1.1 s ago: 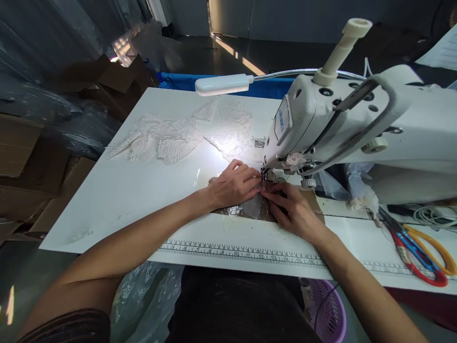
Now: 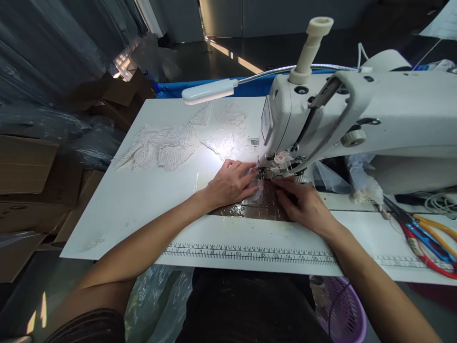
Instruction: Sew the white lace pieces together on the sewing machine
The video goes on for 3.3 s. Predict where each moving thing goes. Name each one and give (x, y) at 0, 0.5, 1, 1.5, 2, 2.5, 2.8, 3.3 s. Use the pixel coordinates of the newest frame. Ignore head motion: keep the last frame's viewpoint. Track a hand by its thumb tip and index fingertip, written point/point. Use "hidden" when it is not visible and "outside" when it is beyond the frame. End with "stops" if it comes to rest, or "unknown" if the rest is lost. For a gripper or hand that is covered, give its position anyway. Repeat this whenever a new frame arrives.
sheer white fabric piece: (253, 191) (255, 189) (254, 186) (254, 184) (254, 182) (253, 177) stops
left hand: (257, 187)/(257, 177) (253, 196)/(252, 198) (257, 204)/(259, 196) (254, 200)/(257, 201) (253, 201)/(256, 202) (252, 210)/(256, 203) (252, 209)/(256, 199) (252, 206)/(259, 188)
right hand: (279, 194)/(270, 182) (277, 191)/(268, 191) (264, 203)/(259, 203) (278, 192)/(269, 187) (272, 197)/(259, 187) (271, 198)/(258, 190) (270, 194)/(259, 185) (270, 197)/(260, 185)

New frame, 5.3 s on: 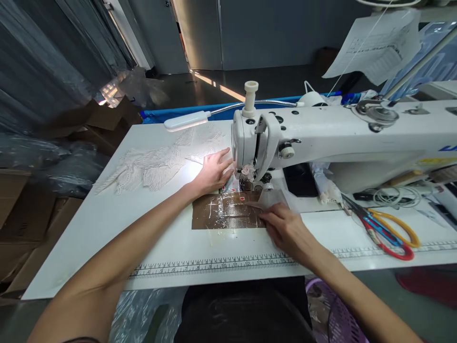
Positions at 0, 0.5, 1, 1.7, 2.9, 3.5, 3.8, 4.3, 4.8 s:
sheer white fabric piece: (270, 199) (269, 207) (237, 256) (245, 214) (254, 218) (245, 213) (232, 235) (239, 222) (243, 207)
white lace piece: (201, 155) (201, 155) (201, 155) (203, 148) (207, 145) (213, 137) stops
left hand: (229, 172)/(233, 172) (261, 215)/(261, 211) (215, 216)/(207, 236) (206, 146)/(211, 144) (202, 153)/(205, 150) (221, 212)/(221, 212) (254, 327)/(266, 323) (229, 221)/(225, 224) (224, 196)/(221, 197)
right hand: (268, 226)/(257, 225) (273, 227)/(266, 209) (251, 256)/(242, 247) (246, 207)/(245, 208) (254, 190)/(246, 197) (258, 202)/(262, 208) (229, 242)/(235, 248) (255, 233)/(249, 233) (250, 192)/(253, 199)

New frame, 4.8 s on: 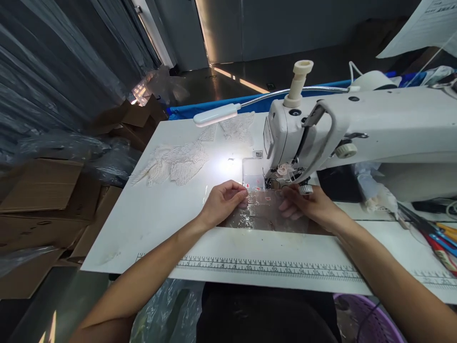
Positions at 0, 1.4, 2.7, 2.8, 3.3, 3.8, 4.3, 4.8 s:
sheer white fabric piece: (270, 208) (282, 212) (256, 209) (256, 209) (257, 210) (257, 210) (257, 210) (263, 212)
left hand: (250, 195)/(246, 195) (265, 228)/(272, 203) (250, 207)/(246, 188) (250, 208)/(246, 190) (252, 208)/(246, 191) (252, 209)/(247, 191) (251, 202)/(247, 188) (265, 208)/(265, 197)
right hand: (279, 191)/(281, 199) (343, 179)/(340, 173) (274, 208)/(262, 197) (275, 209)/(263, 198) (277, 212)/(264, 203) (282, 217)/(266, 212) (283, 228)/(267, 223) (281, 224)/(265, 216)

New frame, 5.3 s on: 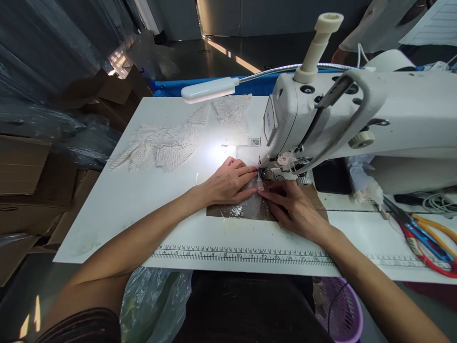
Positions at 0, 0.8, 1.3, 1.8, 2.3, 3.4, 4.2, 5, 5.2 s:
sheer white fabric piece: (253, 196) (252, 200) (253, 202) (255, 202) (256, 192) (256, 190) (254, 181) (252, 171) (252, 170)
left hand: (256, 191)/(258, 176) (257, 190)/(260, 177) (257, 194)/(258, 186) (257, 200)/(260, 185) (260, 192)/(257, 174) (256, 201)/(257, 203) (253, 209)/(255, 203) (251, 202)/(258, 187) (253, 202)/(258, 185)
right hand: (271, 205)/(258, 194) (271, 204)/(258, 193) (271, 204)/(258, 193) (271, 204)/(259, 191) (275, 199)/(265, 181) (273, 196)/(262, 185) (271, 196)/(260, 186) stops

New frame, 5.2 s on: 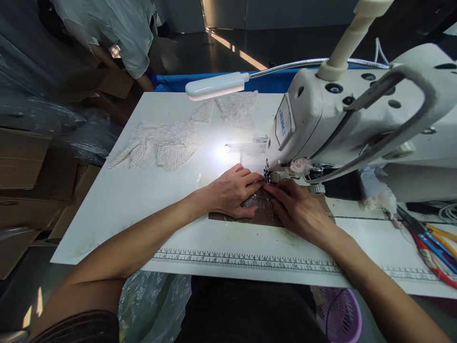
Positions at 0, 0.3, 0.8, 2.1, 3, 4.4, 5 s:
sheer white fabric piece: (257, 172) (256, 168) (256, 163) (251, 173) (232, 193) (207, 241) (201, 251)
blue thread snips: (427, 238) (427, 238) (427, 238) (430, 229) (256, 185) (242, 234) (214, 247)
left hand: (258, 207)/(263, 188) (259, 205)/(265, 182) (262, 205)/(265, 180) (243, 193)/(239, 185) (237, 189)/(235, 190) (215, 256)/(204, 229) (207, 253)/(197, 223)
right hand: (274, 202)/(266, 189) (281, 198)/(271, 187) (290, 183)/(282, 185) (434, 237)/(422, 230) (257, 194)/(257, 181) (246, 238)/(244, 250) (214, 246)/(222, 260)

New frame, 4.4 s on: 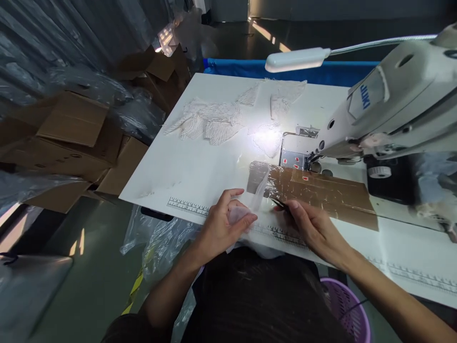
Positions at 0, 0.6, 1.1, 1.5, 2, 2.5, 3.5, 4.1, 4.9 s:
sheer white fabric piece: (248, 205) (244, 210) (246, 213) (267, 212) (295, 214) (276, 227) (260, 216) (259, 216) (258, 206)
blue thread snips: (282, 205) (256, 211) (258, 214) (320, 219) (354, 212) (352, 220) (311, 214) (299, 215) (288, 211)
left hand: (255, 218)/(245, 195) (251, 212)/(241, 188) (252, 210)/(239, 179) (263, 189)/(248, 170) (315, 212)/(318, 186) (314, 221)/(301, 219) (289, 212)/(282, 213) (290, 216)/(279, 216) (287, 218)/(280, 218)
right hand: (288, 208)/(280, 221) (257, 208)/(258, 225) (258, 211)/(263, 226) (286, 220)/(289, 214) (313, 210)/(307, 212) (307, 218)/(304, 210) (305, 210)/(296, 224) (294, 214)/(289, 220) (285, 214)/(287, 218)

